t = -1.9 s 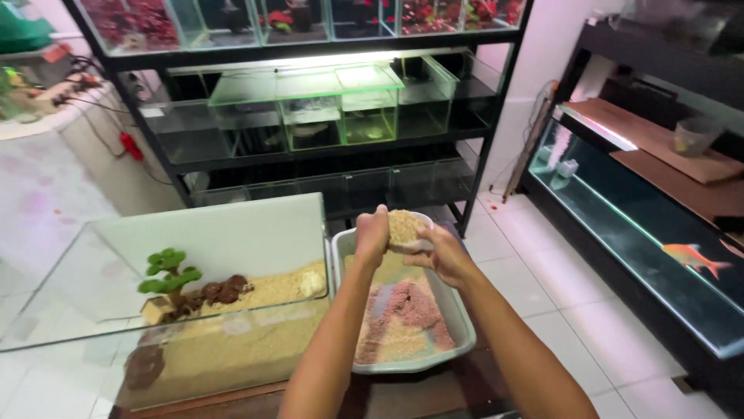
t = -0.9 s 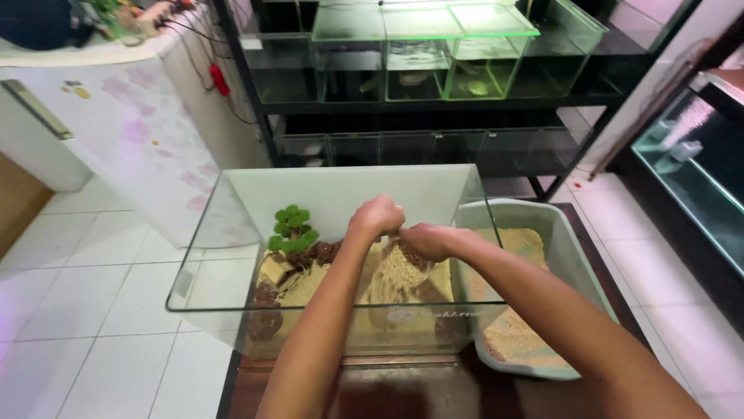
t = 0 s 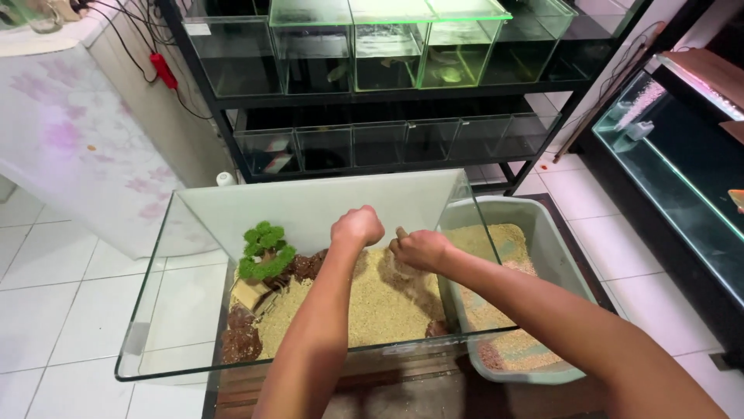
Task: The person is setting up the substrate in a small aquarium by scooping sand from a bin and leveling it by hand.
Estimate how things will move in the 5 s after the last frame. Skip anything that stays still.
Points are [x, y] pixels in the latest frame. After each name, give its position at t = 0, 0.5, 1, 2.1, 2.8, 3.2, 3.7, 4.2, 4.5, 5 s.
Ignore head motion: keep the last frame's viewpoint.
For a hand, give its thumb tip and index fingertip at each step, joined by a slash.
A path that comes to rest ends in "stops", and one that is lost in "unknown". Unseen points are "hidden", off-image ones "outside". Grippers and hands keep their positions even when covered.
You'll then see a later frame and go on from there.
small clear plastic cup: [402, 265] [400, 265] hidden [371, 288] [433, 220] [560, 226] [537, 304] [523, 276] [529, 269] [522, 249]
left hand: [376, 223]/[368, 223] [366, 221]/[364, 221] [361, 222]/[359, 223] [358, 219]/[356, 220] [394, 173]/[397, 181] [557, 243]/[564, 240] [550, 307]/[540, 296] [513, 274]/[512, 268] [508, 267]/[512, 254] [490, 265]/[490, 248]
right hand: [407, 247]/[404, 246] [409, 252]/[402, 252] [408, 241]/[398, 234] [387, 281]/[364, 279] [460, 214]/[451, 195] [585, 232]/[582, 219] [532, 294]/[529, 297] [531, 277]/[522, 270] [545, 274]/[532, 259] [529, 249]/[536, 240]

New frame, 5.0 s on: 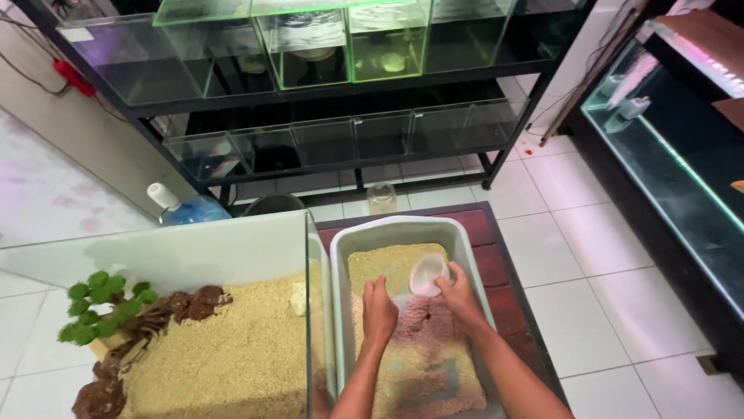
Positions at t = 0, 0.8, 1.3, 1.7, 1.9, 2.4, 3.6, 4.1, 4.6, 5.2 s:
small clear plastic cup: [428, 276] [384, 309] [403, 345] [390, 395] [406, 364] [403, 344] [388, 391] [431, 309] [390, 255] [154, 357]
left hand: [383, 299]/[387, 277] [360, 273]/[357, 253] [365, 280]/[364, 261] [366, 286]/[367, 268] [373, 285]/[372, 269] [360, 290]/[361, 274] [358, 298]/[360, 282] [404, 286]/[411, 290] [331, 222]/[354, 225] [97, 348]/[127, 342]
right hand: [431, 278]/[448, 263] [365, 297]/[373, 295] [405, 373]/[393, 324] [404, 417]/[378, 366] [416, 390]/[402, 343] [415, 369]/[394, 319] [388, 388]/[383, 390] [448, 313]/[441, 291] [410, 250]/[402, 237] [146, 342]/[159, 314]

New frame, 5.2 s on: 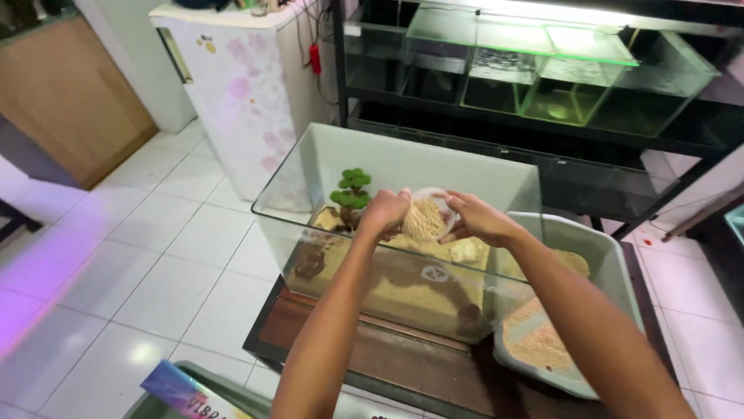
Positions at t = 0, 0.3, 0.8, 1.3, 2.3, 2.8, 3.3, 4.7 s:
small clear plastic cup: [429, 215] [413, 249] hidden hidden [433, 221] [399, 212] [393, 193] [373, 214]
left hand: [410, 193]/[403, 206] [398, 200]/[389, 207] [376, 185]/[370, 196] [356, 181]/[350, 194] [430, 208]/[426, 208] [391, 197]/[391, 200] [373, 184]/[377, 187] [363, 201]/[362, 209]
right hand: [445, 198]/[438, 193] [411, 252]/[397, 237] [372, 250]/[377, 251] [355, 251]/[347, 247] [452, 208]/[443, 201] [411, 237]/[413, 250] [370, 287]/[345, 289] [370, 297]/[352, 294]

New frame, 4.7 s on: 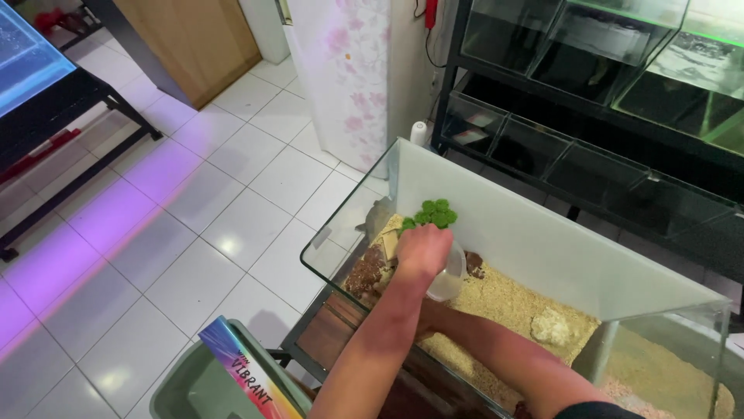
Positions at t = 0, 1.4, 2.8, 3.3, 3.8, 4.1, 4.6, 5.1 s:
small clear plastic cup: [444, 271] [471, 287] [525, 290] [525, 285] [523, 288] [521, 285] [511, 279] [521, 288]
left hand: [436, 251]/[432, 261] [465, 261]/[464, 266] [506, 260]/[509, 266] [503, 253]/[508, 261] [513, 260]/[507, 267] [511, 261]/[505, 265] [502, 259]/[497, 258] [505, 258]/[506, 260]
right hand: [416, 349]/[398, 336] [489, 315]/[495, 320] [494, 335]/[491, 331] [479, 360]/[464, 328] [476, 348]/[472, 308] [492, 339]/[505, 309] [508, 327]/[515, 317] [456, 361]/[443, 331]

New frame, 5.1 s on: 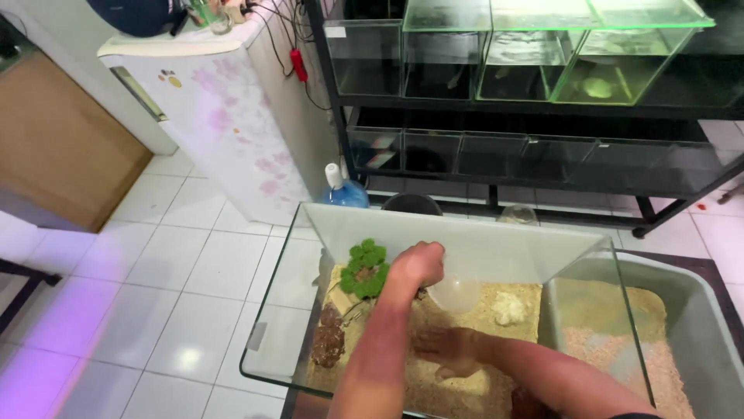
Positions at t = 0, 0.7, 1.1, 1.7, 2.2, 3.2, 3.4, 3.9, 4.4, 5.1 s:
small clear plastic cup: [455, 286] [456, 288] [477, 327] outside outside [657, 306] [659, 300] [711, 292] [708, 298] outside
gray plastic bin of sand: [634, 347] [634, 347] [634, 347] [634, 347] [634, 347] [664, 394] [679, 404] [724, 386] [710, 392] [738, 389]
left hand: [431, 265]/[433, 266] [436, 279]/[441, 266] [456, 331]/[449, 302] outside outside/[698, 400] [639, 295]/[629, 290] [645, 283]/[633, 276] [699, 272]/[691, 269] [701, 274]/[696, 269] [724, 291]/[727, 288]
right hand: [432, 378]/[412, 352] [519, 343]/[505, 337] [540, 340]/[531, 312] outside outside outside outside outside outside outside

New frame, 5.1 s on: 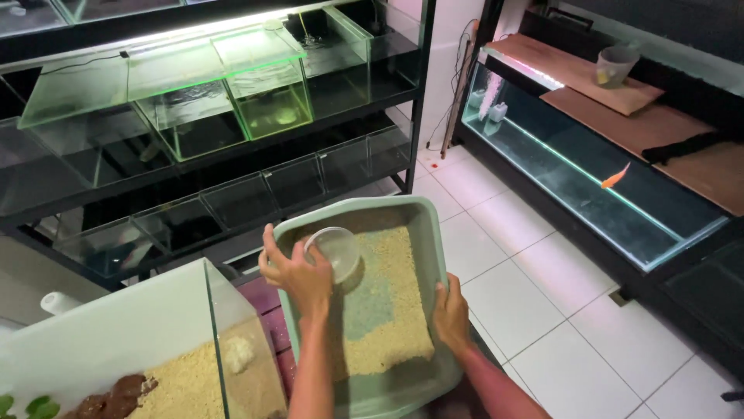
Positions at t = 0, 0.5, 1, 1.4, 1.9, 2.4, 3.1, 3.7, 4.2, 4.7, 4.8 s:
small clear plastic cup: [331, 255] [330, 267] [333, 260] [319, 262] [320, 259] [327, 294] [353, 317] [352, 337] [339, 325] [349, 409] [358, 410]
gray plastic bin of sand: [369, 308] [369, 306] [368, 304] [358, 301] [362, 303] [369, 329] [370, 336] stops
left hand: [308, 247]/[310, 244] [307, 258]/[309, 254] [307, 250]/[312, 240] [295, 251]/[298, 245] [293, 250]/[300, 243] [307, 282]/[311, 283] [338, 304]/[341, 303] [347, 317]/[346, 305] [298, 332]/[286, 306] [293, 340]/[294, 317] [293, 336]/[290, 321]
right hand: [441, 284]/[438, 276] [439, 279]/[437, 271] [441, 283]/[437, 278] [433, 282]/[433, 275] [432, 279]/[432, 271] [421, 287]/[421, 287] [370, 309]/[369, 308] [360, 327]/[357, 311] [349, 331]/[345, 306] [369, 388]/[335, 398] [382, 383]/[345, 395]

